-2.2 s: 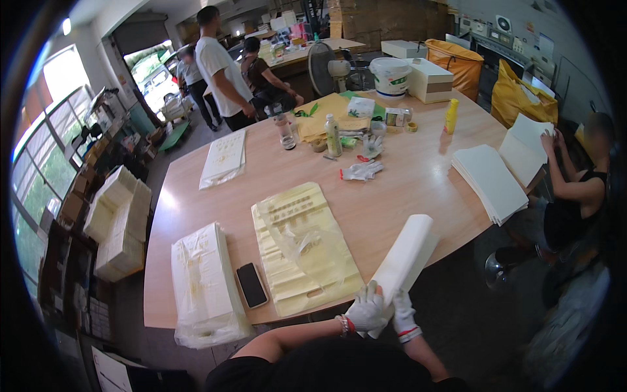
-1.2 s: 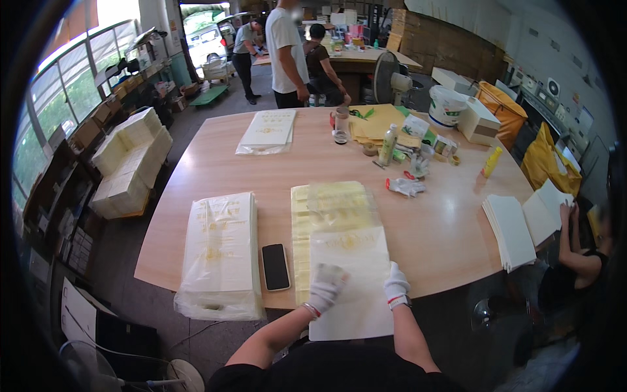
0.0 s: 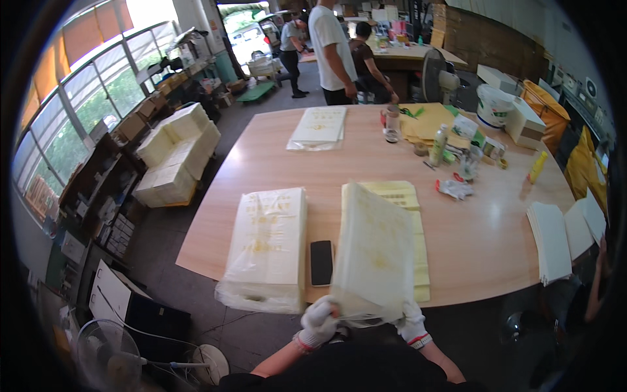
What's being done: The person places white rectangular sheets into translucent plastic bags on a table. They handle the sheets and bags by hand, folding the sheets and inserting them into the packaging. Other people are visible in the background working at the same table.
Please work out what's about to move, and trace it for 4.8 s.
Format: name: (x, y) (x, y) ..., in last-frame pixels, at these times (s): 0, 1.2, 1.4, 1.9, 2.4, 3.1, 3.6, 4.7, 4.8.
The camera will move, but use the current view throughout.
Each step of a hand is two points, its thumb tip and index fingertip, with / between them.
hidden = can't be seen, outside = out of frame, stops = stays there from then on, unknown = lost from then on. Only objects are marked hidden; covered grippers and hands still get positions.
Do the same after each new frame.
white rectangular sheet: (375, 251) (272, 241) stops
translucent printed plastic bag: (374, 255) (270, 246) stops
stack of white sheets: (550, 241) (550, 241) (550, 241) (550, 241) (532, 253) (509, 261) (514, 252) (520, 250) (520, 250)
translucent printed plastic bag: (397, 230) (397, 230) (397, 230) (397, 230) (397, 230) (388, 237) stops
left hand: (335, 313)/(334, 315) (253, 318)/(256, 316) (303, 307)/(305, 307) (397, 308)/(393, 308) (394, 359)/(392, 356) (395, 288)/(384, 286) (398, 302)/(393, 294) (363, 233)/(366, 236) (367, 233)/(370, 235)
right hand: (404, 302)/(397, 296) (304, 320)/(298, 310) (359, 331)/(357, 325) (544, 256)/(548, 251) (552, 243)/(553, 243) (536, 257)/(535, 250) (541, 236)/(546, 232) (402, 276)/(412, 270) (404, 275)/(416, 268)

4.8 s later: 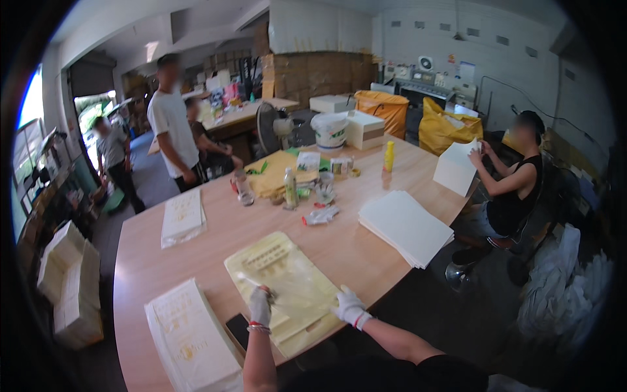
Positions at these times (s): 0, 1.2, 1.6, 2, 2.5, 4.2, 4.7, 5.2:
white rectangular sheet: hidden (409, 223) (397, 284) (387, 275) (343, 293) (193, 318) (190, 339) (190, 339)
translucent printed plastic bag: (284, 286) (291, 288) (291, 288) (291, 288) (312, 274) (198, 326) (192, 345) (192, 345)
left hand: (267, 291)/(271, 291) (385, 306)/(386, 304) (379, 309)/(374, 301) (317, 296)/(298, 279) (364, 304)/(362, 294) (205, 390)/(206, 390) outside (316, 327)/(310, 327)
right hand: (322, 305)/(328, 294) (420, 255)/(422, 253) (425, 287)/(410, 292) (389, 307)/(390, 295) (362, 308)/(362, 294) (270, 354)/(262, 354) (309, 359)/(306, 362) (360, 334)/(355, 335)

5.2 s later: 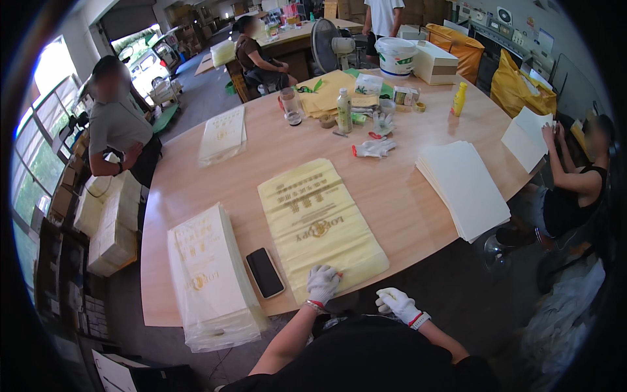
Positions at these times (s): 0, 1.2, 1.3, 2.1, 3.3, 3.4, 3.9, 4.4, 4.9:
white rectangular sheet: hidden hidden (469, 187) (433, 248) (352, 246) (345, 246) (360, 260) (360, 265) (354, 251)
translucent printed plastic bag: (320, 227) (331, 225) (334, 224) (334, 224) (319, 212) (312, 214) (344, 228) (360, 270) (354, 259)
left hand: (341, 276)/(335, 274) (320, 246)/(311, 225) (324, 253)/(315, 232) (415, 279)/(409, 260) (362, 260)/(369, 250) (362, 263)/(367, 250) (319, 256)/(313, 254) (338, 328)/(332, 329) (324, 314)/(325, 311)
right hand: (383, 295)/(378, 294) (436, 251)/(445, 226) (458, 246)/(472, 213) (470, 261)/(454, 263) (382, 225)/(382, 208) (376, 223)/(370, 210) (394, 236)/(395, 233) (413, 309)/(421, 307) (402, 284)/(395, 282)

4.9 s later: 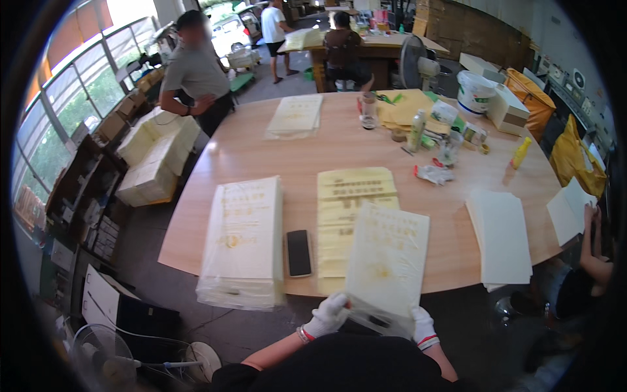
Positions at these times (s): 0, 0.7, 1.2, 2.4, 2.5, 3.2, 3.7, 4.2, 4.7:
white rectangular sheet: (387, 261) (243, 232) stops
translucent printed plastic bag: (385, 268) (242, 239) stops
white rectangular sheet: hidden hidden (500, 235) (509, 234) (510, 234) (467, 287) (414, 278) (385, 267) (380, 274)
translucent printed plastic bag: (353, 218) (353, 218) (367, 227) (374, 230) (374, 230) (374, 230) (365, 225) (376, 212) (382, 237)
left hand: (340, 308)/(343, 305) (264, 314)/(267, 315) (365, 277)/(361, 277) (376, 256)/(381, 234) (396, 275)/(404, 262) (427, 303)/(428, 285) (384, 243)/(380, 224) (394, 281)/(403, 266) (339, 287)/(336, 276)
right hand: (416, 307)/(411, 303) (314, 309)/(311, 306) (386, 301)/(383, 302) (480, 280)/(494, 257) (482, 276)/(494, 254) (463, 309)/(458, 307) (426, 321)/(430, 307) (420, 256)/(432, 251) (415, 301)/(426, 276)

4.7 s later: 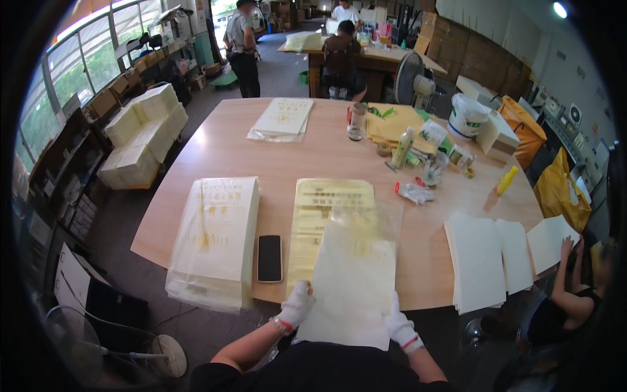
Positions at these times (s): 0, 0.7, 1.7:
white rectangular sheet: (351, 287) (356, 281) (343, 268)
translucent printed plastic bag: (357, 250) (359, 257) (340, 277)
left hand: (309, 296)/(307, 284) (345, 297)/(345, 293) (290, 324)/(291, 323)
right hand: (384, 317)/(398, 292) (389, 302)/(400, 284) (373, 346)/(372, 335)

